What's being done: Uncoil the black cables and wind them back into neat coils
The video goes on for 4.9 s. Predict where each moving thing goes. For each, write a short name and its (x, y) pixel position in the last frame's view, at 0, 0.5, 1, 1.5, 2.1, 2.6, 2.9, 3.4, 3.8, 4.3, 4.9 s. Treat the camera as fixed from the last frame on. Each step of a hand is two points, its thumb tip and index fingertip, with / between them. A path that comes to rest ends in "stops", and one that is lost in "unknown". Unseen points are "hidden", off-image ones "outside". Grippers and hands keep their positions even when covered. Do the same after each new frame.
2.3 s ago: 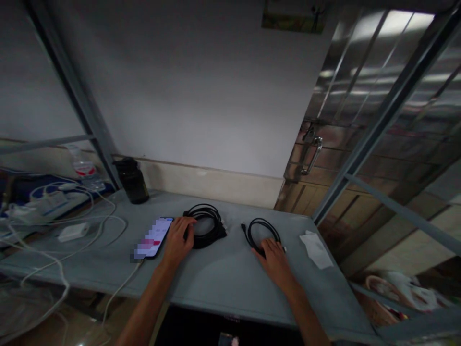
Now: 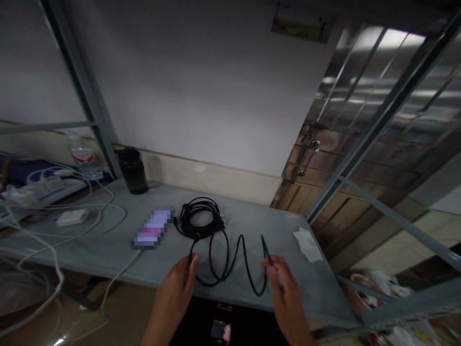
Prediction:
black cable: (229, 261) (229, 252) (212, 209) hidden hidden hidden hidden hidden hidden hidden hidden
bundle of coiled black cables: (201, 217) (201, 217) (201, 217) (211, 224) (248, 221) stops
left hand: (198, 259)/(199, 260) (195, 261)/(202, 258) (195, 260)/(198, 252) (202, 228)/(190, 218) (244, 210)/(239, 206) (239, 211)/(236, 204) (232, 212)/(235, 205) (226, 201)/(227, 203) (216, 198)/(216, 204) (225, 199)/(226, 205) (242, 211)/(239, 219)
right hand: (275, 273)/(265, 267) (208, 271)/(211, 264) (188, 226)/(197, 221) (199, 250)/(207, 236) (234, 235)/(241, 232) (235, 233)/(243, 235) (240, 228)/(247, 232) (270, 209)/(266, 215) (279, 208)/(272, 218) (276, 208)/(271, 217) (273, 207)/(267, 216)

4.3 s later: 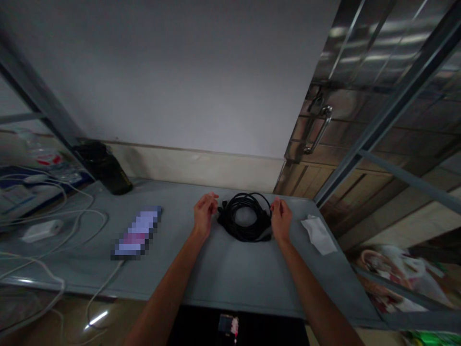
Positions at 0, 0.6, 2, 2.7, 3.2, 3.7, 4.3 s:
bundle of coiled black cables: (245, 217) (248, 218) (244, 216) (243, 216) (249, 210) (266, 203) (263, 207)
left hand: (215, 193)/(218, 199) (236, 206)/(235, 215) (221, 196)/(219, 200) (215, 193)/(216, 198) (211, 193)/(211, 197) (212, 192)/(212, 197) (201, 191)/(214, 197)
right hand: (279, 198)/(273, 209) (275, 197)/(269, 208) (275, 198)/(273, 201) (270, 202)/(270, 202) (235, 232)/(241, 221) (251, 212)/(255, 211) (278, 196)/(271, 200)

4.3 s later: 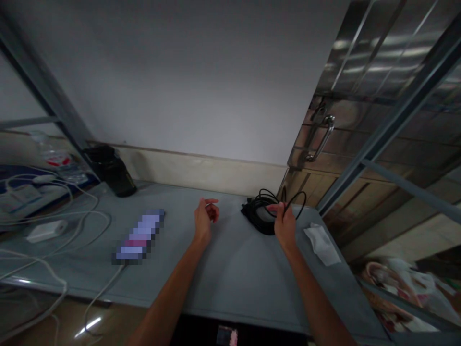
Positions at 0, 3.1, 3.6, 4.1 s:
black cable: (284, 204) (229, 192) (210, 202) hidden
left hand: (205, 196)/(217, 202) (185, 200)/(190, 200) (194, 195)/(197, 200) unknown
right hand: (280, 204)/(273, 207) (277, 153)/(269, 161) (213, 217)/(205, 213) (233, 206)/(236, 200)

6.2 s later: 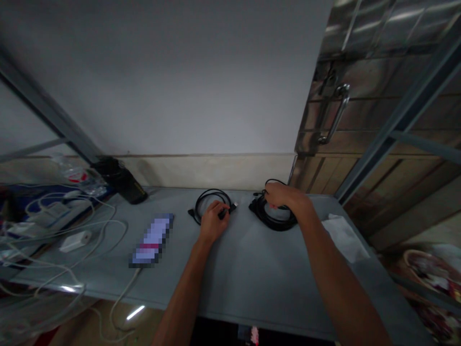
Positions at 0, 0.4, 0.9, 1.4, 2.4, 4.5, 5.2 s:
black cable: (274, 192) (276, 189) (274, 188) (272, 194) (262, 160) (285, 170) (211, 199)
left hand: (230, 214)/(231, 209) (231, 211)/(231, 209) (230, 209)/(231, 209) (229, 209)/(231, 209) (240, 215)/(237, 205) (198, 200)/(200, 198) (203, 196)/(206, 199)
right hand: (265, 201)/(271, 207) (271, 189)/(270, 191) (266, 172)/(267, 174) (256, 211)/(264, 210) (262, 138)/(263, 152) (450, 109)/(400, 107) (213, 218)/(207, 210)

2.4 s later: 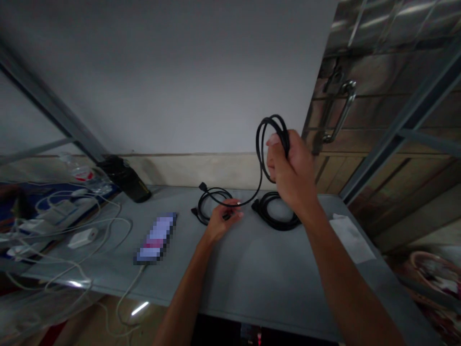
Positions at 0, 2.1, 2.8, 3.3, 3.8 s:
black cable: (265, 159) (288, 169) (214, 198) (212, 200) (213, 204)
left hand: (243, 214)/(240, 204) (201, 199)/(203, 197) (206, 195)/(209, 198) (213, 197)/(204, 194) (205, 204)/(196, 193)
right hand: (266, 136)/(267, 151) outside/(411, 102) (216, 217)/(210, 209) (221, 216)/(218, 217) (221, 218)/(217, 218)

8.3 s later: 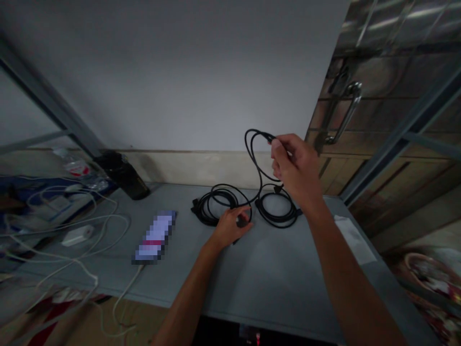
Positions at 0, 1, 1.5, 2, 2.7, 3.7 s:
black cable: (256, 173) (289, 165) (289, 170) (228, 184) (231, 200) (216, 198)
left hand: (251, 225)/(252, 212) (193, 193)/(197, 195) (198, 194)/(200, 194) (208, 195)/(212, 204) (209, 195)/(214, 198) (212, 197)/(208, 196)
right hand: (272, 139)/(269, 149) (388, 108)/(378, 121) (385, 98)/(372, 112) (223, 187)/(221, 190) (225, 185)/(232, 202) (223, 216)/(216, 216)

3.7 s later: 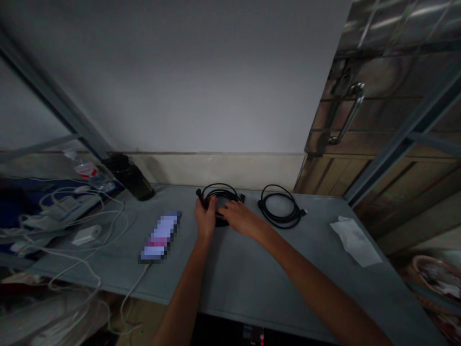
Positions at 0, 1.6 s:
left hand: (216, 197)/(211, 197) (238, 206)/(236, 201)
right hand: (226, 216)/(220, 216) (255, 208)/(259, 207)

